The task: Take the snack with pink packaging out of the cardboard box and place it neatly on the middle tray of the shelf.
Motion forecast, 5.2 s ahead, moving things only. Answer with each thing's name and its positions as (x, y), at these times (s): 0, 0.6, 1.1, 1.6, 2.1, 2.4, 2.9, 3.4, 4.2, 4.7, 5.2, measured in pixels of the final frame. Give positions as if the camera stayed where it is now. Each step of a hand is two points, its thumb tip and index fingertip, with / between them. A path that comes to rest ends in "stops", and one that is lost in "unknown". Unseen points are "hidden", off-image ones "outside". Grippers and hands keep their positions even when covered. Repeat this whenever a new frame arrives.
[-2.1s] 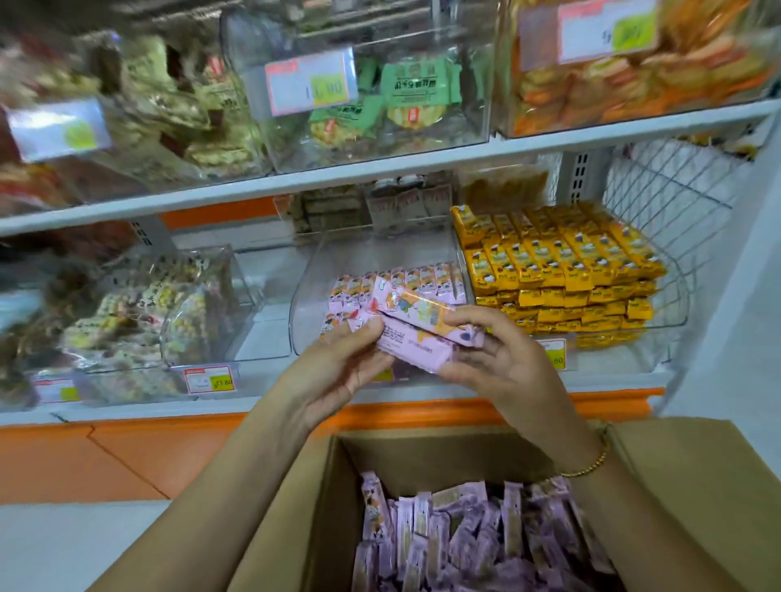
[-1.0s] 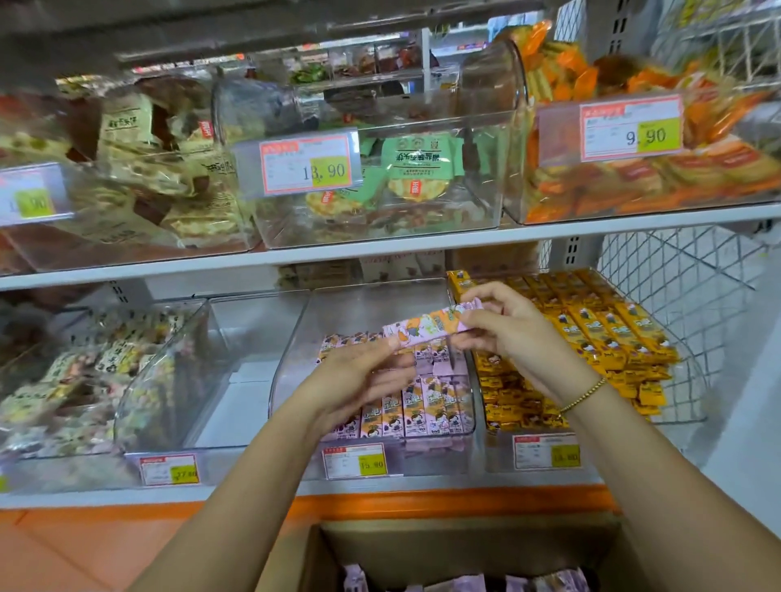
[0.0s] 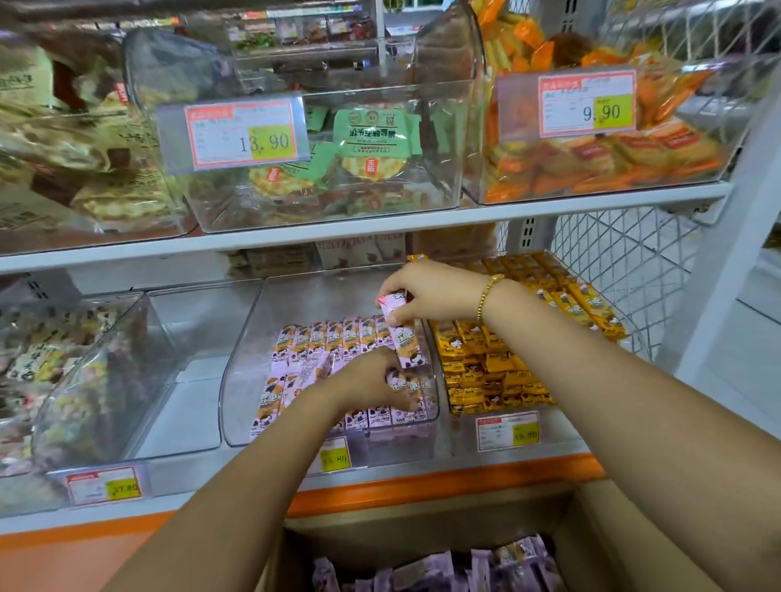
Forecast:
pink snack packet: (402, 330) (412, 379) (415, 387) (414, 394) stops
pink snack packet: (312, 375) (312, 375) (312, 375) (312, 375) (312, 375) (305, 383) (304, 359) (279, 339) stops
left hand: (419, 400)/(404, 376) (407, 405)/(402, 369) (404, 411)/(393, 362) (412, 391)/(406, 372) (279, 381)/(283, 366) (226, 393)/(233, 376) (228, 390)/(237, 365) (230, 387)/(238, 362) (282, 558)/(277, 510) outside outside
right hand: (382, 321)/(379, 306) (403, 364)/(395, 349) (408, 366)/(395, 351) (411, 328)/(413, 330) (352, 379)/(341, 355) (328, 377)/(306, 355) (328, 343)/(331, 342) (278, 343)/(291, 339) (356, 579)/(364, 567) outside outside

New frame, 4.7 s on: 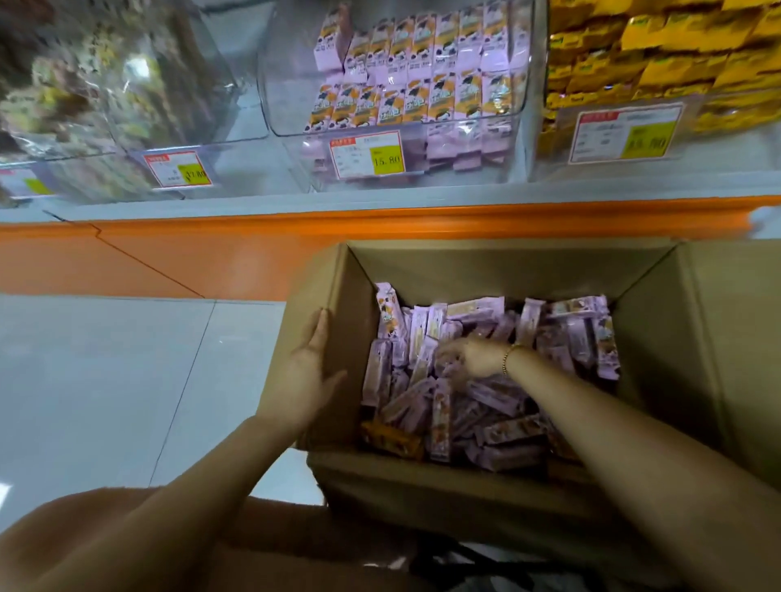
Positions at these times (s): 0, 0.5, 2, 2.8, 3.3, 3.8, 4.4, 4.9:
pair of pink snack packets: hidden hidden (462, 328) (391, 132) (364, 46) (366, 38) (356, 26) (361, 31)
left hand: (344, 371)/(323, 307) (350, 382)/(323, 329) (453, 355)/(439, 335) (414, 160)/(401, 142) (367, 122)/(348, 85) (332, 140)/(336, 111) (334, 148)/(332, 109) (346, 275)/(343, 262)
right hand: (446, 382)/(439, 362) (449, 401)/(455, 381) (460, 312)/(456, 289) (386, 44)/(424, 34) (333, 27)/(377, 34) (346, 25)/(389, 29) (349, 48)/(379, 27) (413, 228)/(399, 214)

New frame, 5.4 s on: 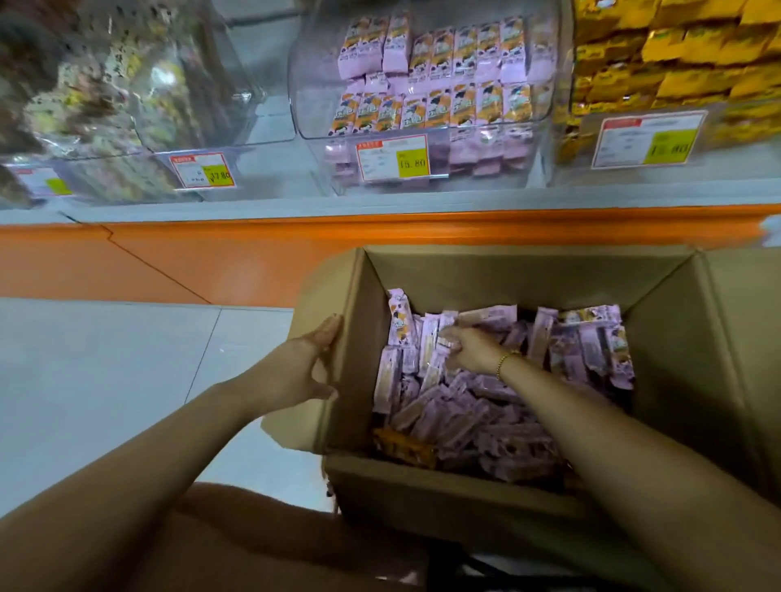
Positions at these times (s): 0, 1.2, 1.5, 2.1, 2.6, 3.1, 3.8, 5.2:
pair of pink snack packets: hidden (391, 377) (383, 379) (398, 258) (423, 204) (463, 190) (431, 196) (429, 28)
left hand: (337, 392)/(338, 309) (336, 397)/(340, 316) (335, 396)/(339, 315) (402, 280)/(392, 267) (416, 218)/(440, 205) (452, 198)/(471, 181) (407, 241)/(429, 216) (371, 137)/(369, 116)
right hand: (446, 367)/(440, 339) (384, 368)/(397, 369) (374, 370)/(385, 371) (387, 252)/(411, 257) (453, 214)/(434, 209) (485, 200)/(501, 174) (487, 172)/(423, 58) (411, 41)/(435, 62)

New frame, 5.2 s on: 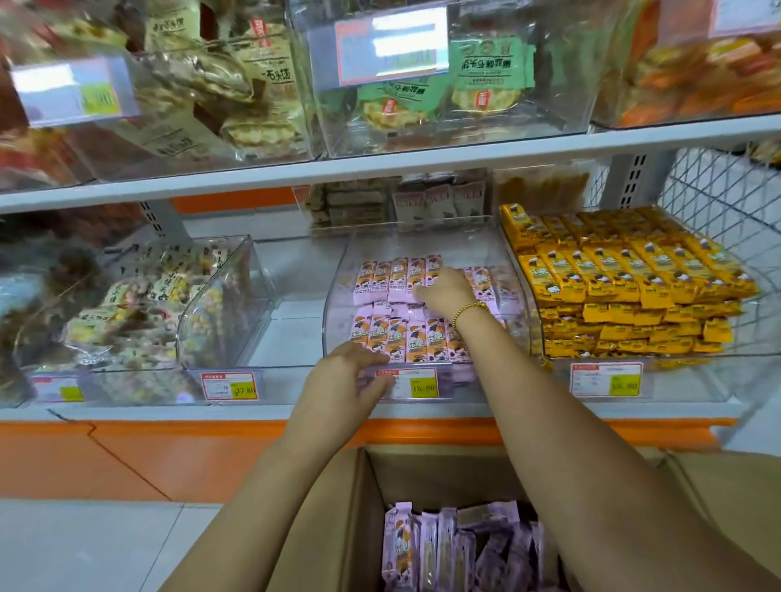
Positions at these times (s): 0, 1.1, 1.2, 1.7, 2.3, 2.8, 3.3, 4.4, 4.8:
pair of pink snack packets: hidden hidden outside outside outside (464, 493) (476, 423) (473, 381) (448, 358)
left hand: (392, 369)/(388, 349) outside outside outside outside (471, 540)/(475, 515) (485, 439)/(482, 432) (474, 381)/(482, 372) (447, 352)/(455, 353)
right hand: (413, 285)/(431, 298) outside outside outside outside (502, 544)/(473, 516) (530, 462)/(514, 446) (511, 418)/(524, 354) (465, 417)/(479, 340)

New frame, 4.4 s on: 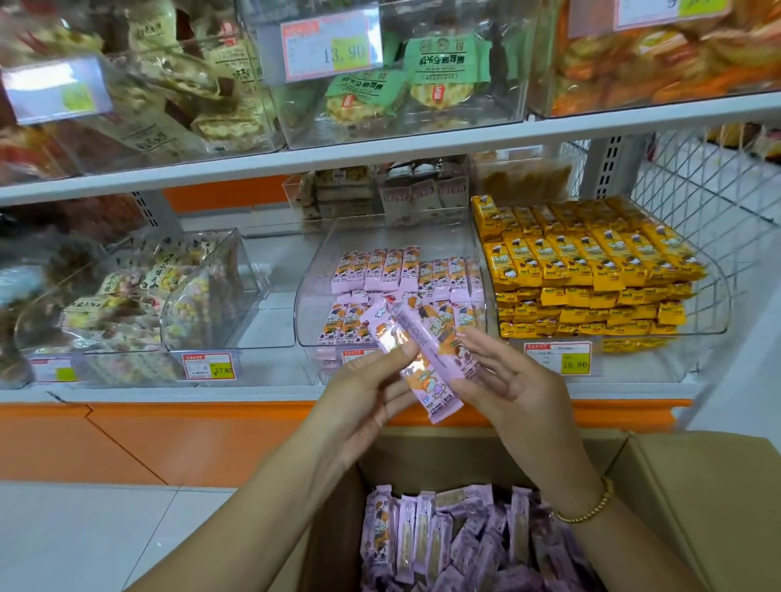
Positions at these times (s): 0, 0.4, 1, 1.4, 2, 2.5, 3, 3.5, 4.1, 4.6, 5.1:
pair of pink snack packets: (423, 354) (403, 333) (419, 264) (434, 263) stops
pink snack packet: hidden hidden hidden hidden hidden hidden hidden hidden outside (472, 506) (453, 409)
pink snack packet: hidden hidden hidden hidden hidden hidden hidden outside (515, 565) (491, 521) (514, 418)
left hand: (417, 351)/(430, 345) (396, 325)/(409, 329) (366, 351)/(369, 334) (367, 351)/(371, 329) (405, 431)/(405, 420) outside outside outside outside (441, 501)/(434, 474) (419, 394)/(432, 403)
right hand: (450, 385)/(463, 325) (407, 384)/(425, 315) (410, 288)/(443, 261) (419, 274)/(446, 256) (447, 422)/(453, 419) outside/(550, 574) outside outside outside (480, 536)/(471, 524) (508, 400)/(502, 412)

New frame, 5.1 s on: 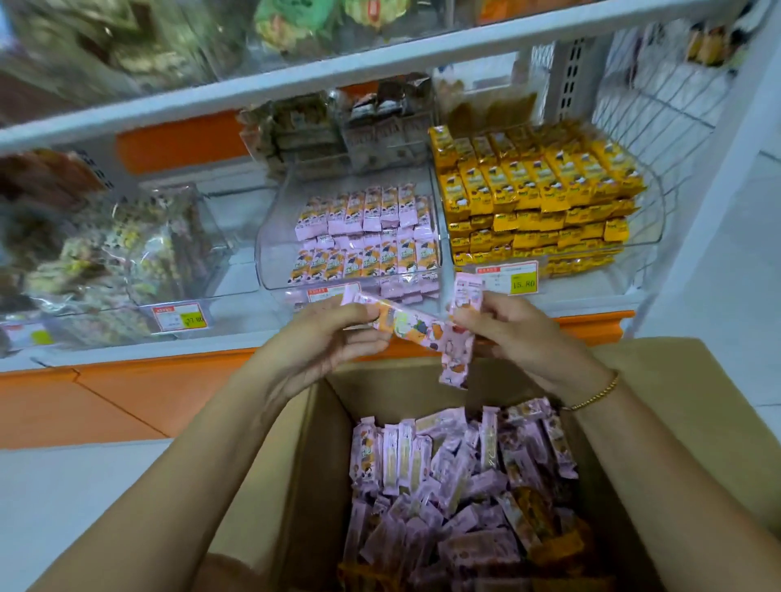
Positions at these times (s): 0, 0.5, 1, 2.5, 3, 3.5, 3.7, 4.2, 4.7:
pink snack packet: (395, 320) (333, 208) (334, 260) hidden hidden (297, 253) stops
pink snack packet: (461, 330) (425, 207) (403, 200) (400, 186) (407, 197) (416, 209) (416, 197) stops
left hand: (373, 316)/(383, 321) (320, 227)/(314, 229) (328, 256)/(309, 263) (378, 185)/(385, 182) (408, 217)/(415, 187) (413, 214)/(418, 188) (425, 233)/(416, 184) (424, 206)/(410, 183) (431, 274)/(411, 288)
right hand: (454, 314)/(451, 327) (421, 227)/(414, 188) (416, 184)/(425, 164) (399, 197)/(407, 176) (402, 200)/(416, 181) (417, 191)/(414, 183) (421, 189)/(425, 185) (424, 198)/(425, 194) (477, 352)/(492, 347)

